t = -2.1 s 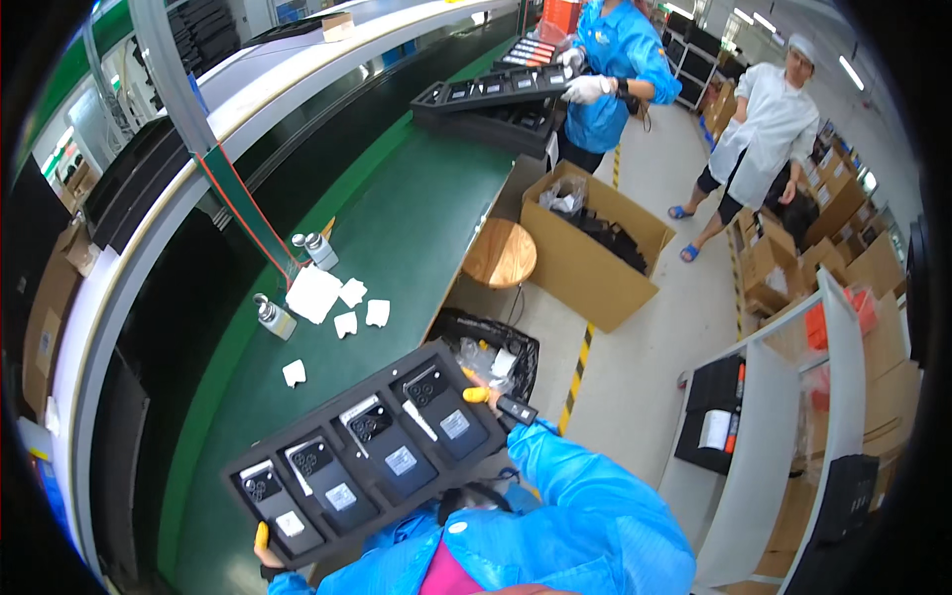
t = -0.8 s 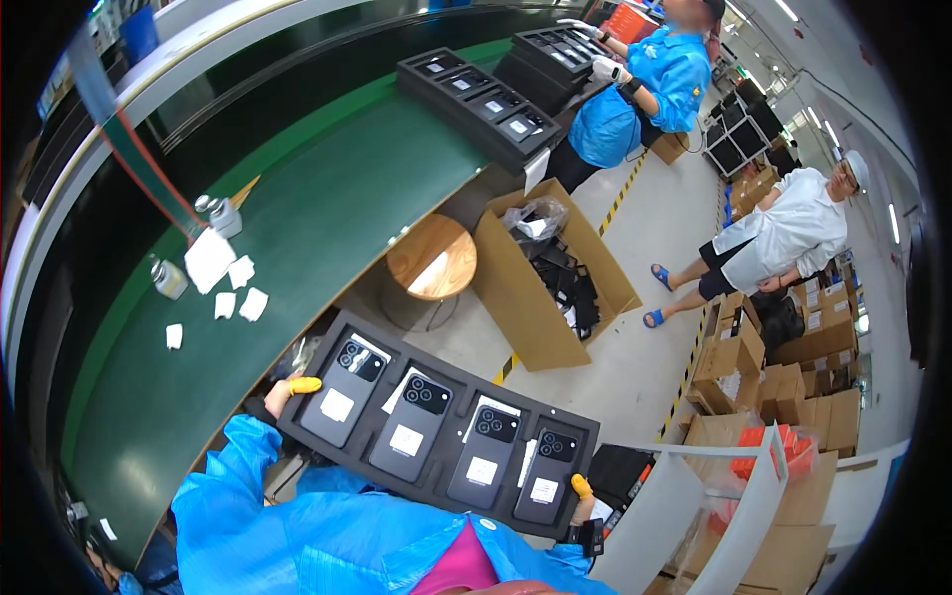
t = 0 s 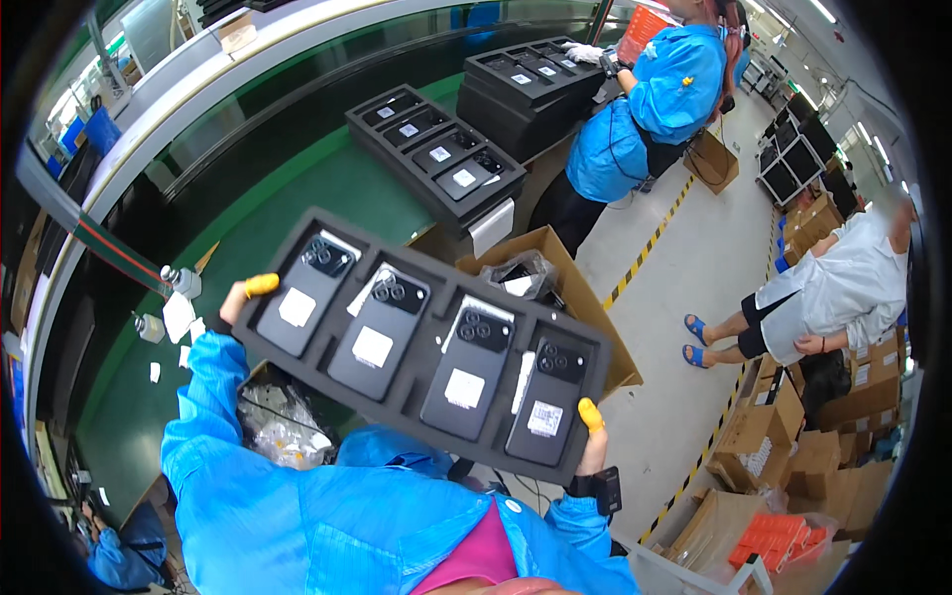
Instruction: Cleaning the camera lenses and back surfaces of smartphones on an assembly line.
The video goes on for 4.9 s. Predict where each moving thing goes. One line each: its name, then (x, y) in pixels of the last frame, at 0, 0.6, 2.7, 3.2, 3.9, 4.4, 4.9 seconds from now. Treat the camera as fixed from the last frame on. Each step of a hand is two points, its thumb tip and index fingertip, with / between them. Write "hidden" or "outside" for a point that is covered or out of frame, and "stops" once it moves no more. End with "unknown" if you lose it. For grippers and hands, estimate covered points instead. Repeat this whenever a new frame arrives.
black foam tray of four phones: (424, 350) (427, 134) (423, 134) (423, 134) (423, 134) hidden hidden
left hand: (271, 276)/(291, 280) (337, 95)/(345, 106) (469, 419)/(456, 409) (352, 583)/(354, 585) outside outside unknown
right hand: (582, 406)/(574, 387) (531, 223)/(536, 219) (592, 427)/(595, 423) (596, 413)/(597, 408) (295, 482)/(285, 478) unknown

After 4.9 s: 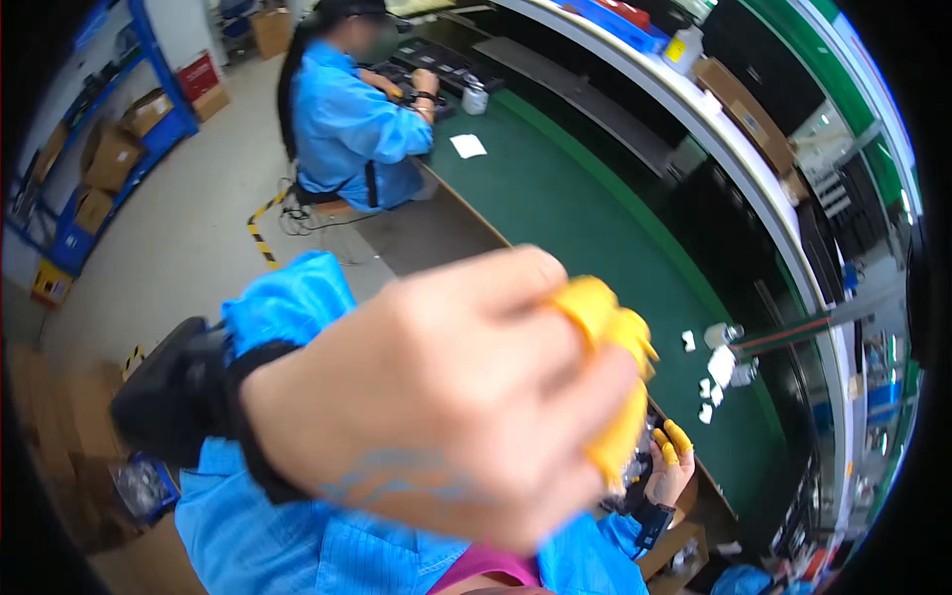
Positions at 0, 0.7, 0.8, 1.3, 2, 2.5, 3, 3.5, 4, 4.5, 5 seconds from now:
left hand: (538, 412)/(571, 396) (776, 310)/(780, 294) (789, 308)/(792, 292) (811, 249)/(817, 248) (769, 284)/(773, 279) (671, 158)/(666, 156) (627, 138)/(626, 136) (625, 142)/(624, 140) (628, 144)/(627, 142) (629, 138)/(628, 137) (606, 114)/(606, 114)
right hand: (667, 442)/(674, 425) (760, 354)/(763, 340) (755, 341)/(757, 327) (746, 441)/(751, 435) (788, 406)/(792, 403) (745, 270)/(747, 259) (735, 267)/(731, 275) (754, 289)/(747, 294) (764, 286)/(754, 291) (755, 282)/(748, 289) (722, 248)/(718, 254)

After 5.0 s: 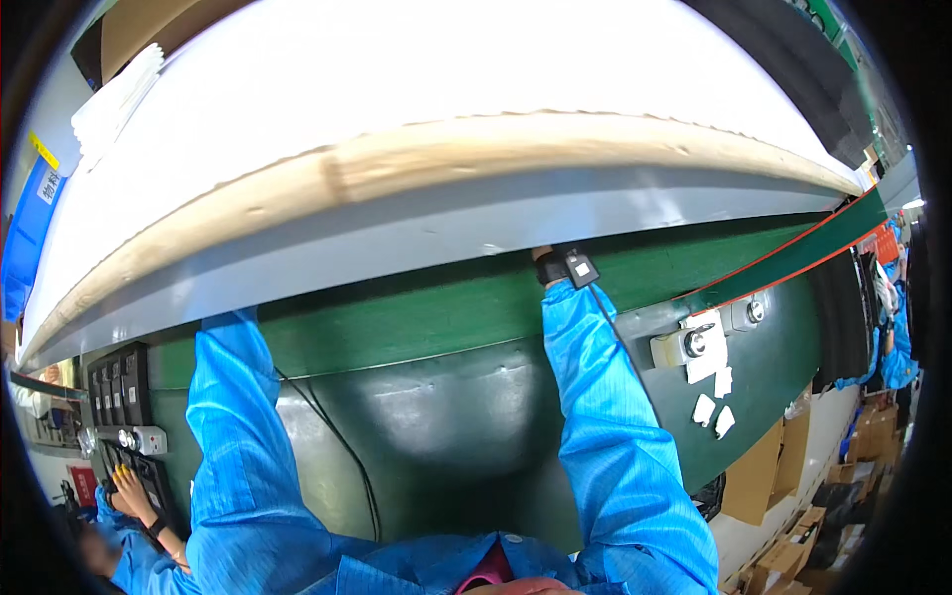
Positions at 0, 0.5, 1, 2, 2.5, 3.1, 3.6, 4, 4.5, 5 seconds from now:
pair of stacked black foam phone trays: hidden hidden hidden hidden hidden hidden hidden hidden (277, 144) (293, 175)
left hand: (227, 213)/(232, 205) (183, 258)/(187, 249) (191, 261)/(196, 253) outside outside outside (351, 536)/(355, 525) (363, 486)/(363, 470) (362, 480)/(363, 464) (358, 455)/(359, 441)
right hand: (540, 177)/(541, 182) (454, 178)/(463, 178) (442, 173)/(452, 167) outside outside outside (441, 343)/(409, 326) (403, 116)/(445, 83) (402, 123)/(408, 147) (354, 179)/(347, 184)

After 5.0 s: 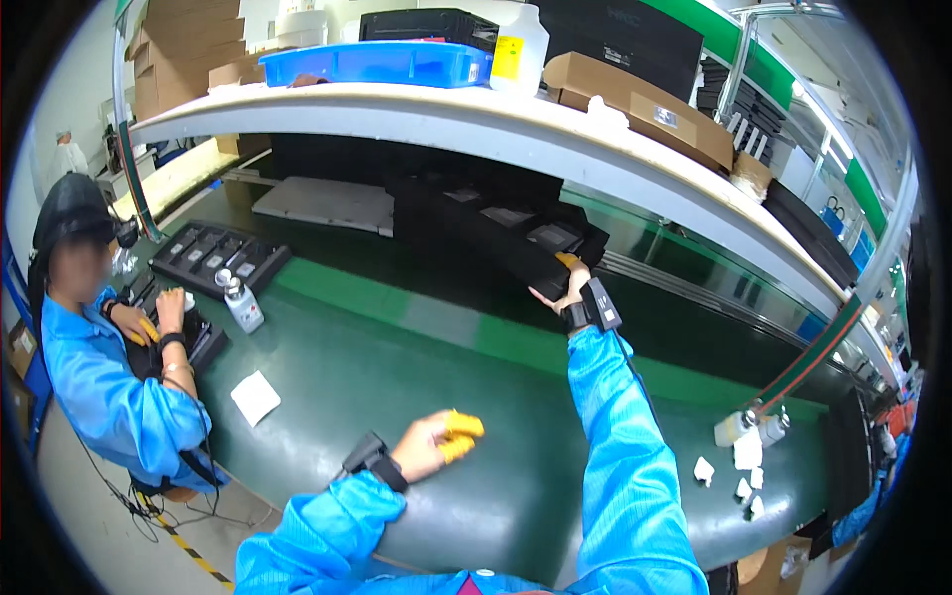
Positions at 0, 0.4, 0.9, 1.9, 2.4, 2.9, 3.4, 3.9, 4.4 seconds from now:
pair of stacked black foam phone trays: (498, 231) (539, 386) (523, 468) (520, 474) (520, 470) (520, 500) stops
dark smartphone with white label: hidden hidden (425, 414) (407, 422) (413, 421) (390, 473) (386, 478) (394, 482) (400, 479)
dark smartphone with white label: hidden hidden (502, 446) (487, 453) (494, 453) (484, 498) stops
dark smartphone with white label: hidden hidden (571, 470) (561, 476) (567, 476) (567, 514) (564, 518) (572, 520) (561, 510)
dark smartphone with white label: hidden hidden (636, 489) (630, 491) (631, 490) (638, 521) (634, 525) (640, 525) (627, 519)
left hand: (468, 445)/(479, 432) (323, 406)/(320, 377) (354, 428)/(352, 400) (339, 441)/(338, 412) (383, 390)/(390, 360) (360, 460)/(358, 387) (350, 461)/(341, 387) (366, 475)/(357, 391) (376, 446)/(365, 389)
right hand: (565, 250)/(550, 254) (676, 474)/(659, 463) (697, 513)/(717, 497) (650, 532)/(674, 499) (680, 458)/(668, 442) (709, 478)/(694, 454) (703, 482)/(691, 453) (709, 482)/(695, 455) (677, 487)/(689, 459)

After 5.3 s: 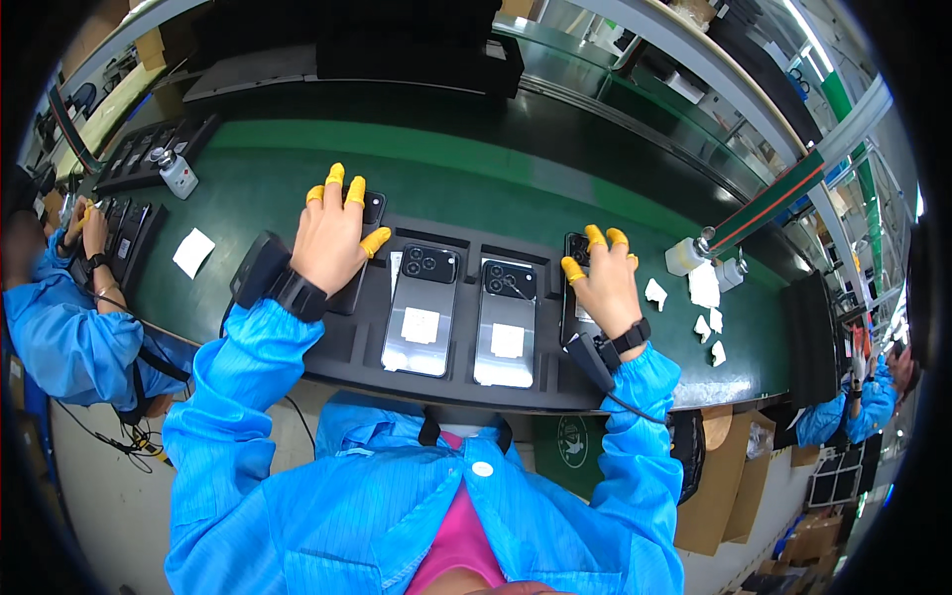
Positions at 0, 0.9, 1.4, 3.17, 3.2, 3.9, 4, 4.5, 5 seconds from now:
dark smartphone with white label: (351, 250) (351, 229) stops
dark smartphone with white label: (422, 308) (429, 289) (434, 235) stops
dark smartphone with white label: (507, 323) (517, 293) (521, 249) stops
dark smartphone with white label: (583, 290) (588, 266) stops
clear protective films with white tabs: hidden hidden hidden (577, 193) (559, 195) (529, 271) (537, 275) (528, 279) (520, 246)
left hand: (371, 236)/(353, 181) (450, 285)/(426, 221) (305, 262)/(276, 224) (556, 378)/(559, 340) (555, 384)/(559, 348) (486, 289)/(488, 259) (490, 288)/(490, 260) (493, 277)/(503, 243) (515, 344)/(530, 301)
right hand: (571, 263)/(593, 232) (497, 288)/(530, 231) (621, 322)/(641, 305) (565, 262)/(566, 247) (536, 270)/(537, 253) (526, 305)/(523, 292) (530, 309)/(522, 294) (520, 314)/(519, 294) (541, 261)/(528, 253)

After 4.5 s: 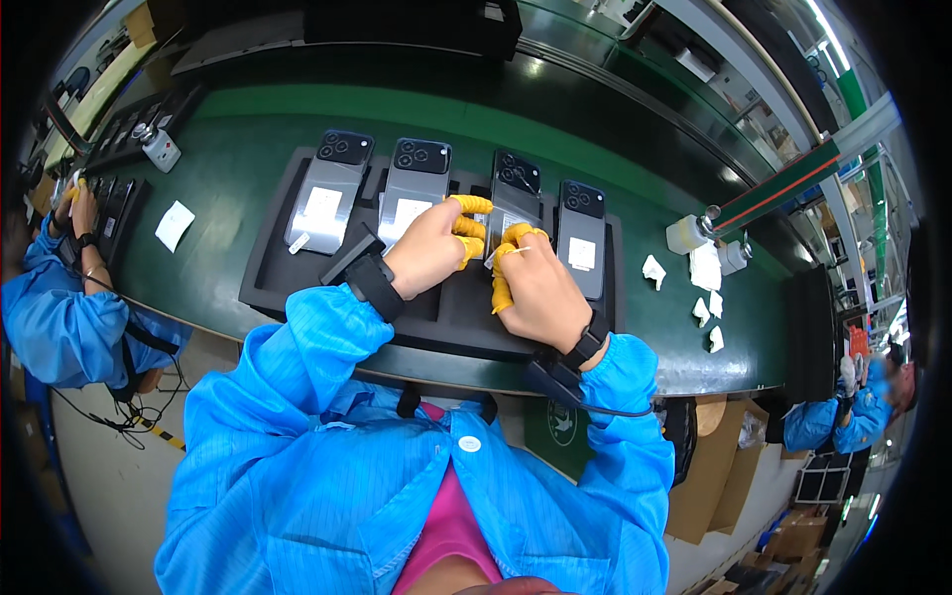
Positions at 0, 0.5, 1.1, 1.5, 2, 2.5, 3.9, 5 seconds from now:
clear protective films with white tabs: (515, 248) (508, 213) (415, 217) (412, 218) (458, 100) (318, 213) hidden hidden
left hand: (476, 246)/(488, 209) (498, 318)/(516, 272) (440, 403)/(455, 378) (368, 360)/(387, 332) (428, 340)/(428, 268) (339, 421)/(360, 379) (321, 286)/(309, 233) (251, 253)/(253, 223)
right hand: (505, 286)/(504, 264) (530, 229)/(517, 221) (411, 262)/(414, 240) (416, 257)/(418, 241) (461, 126)/(446, 122) (318, 252)/(327, 231) (692, 439)/(699, 438) (603, 317)/(607, 304)

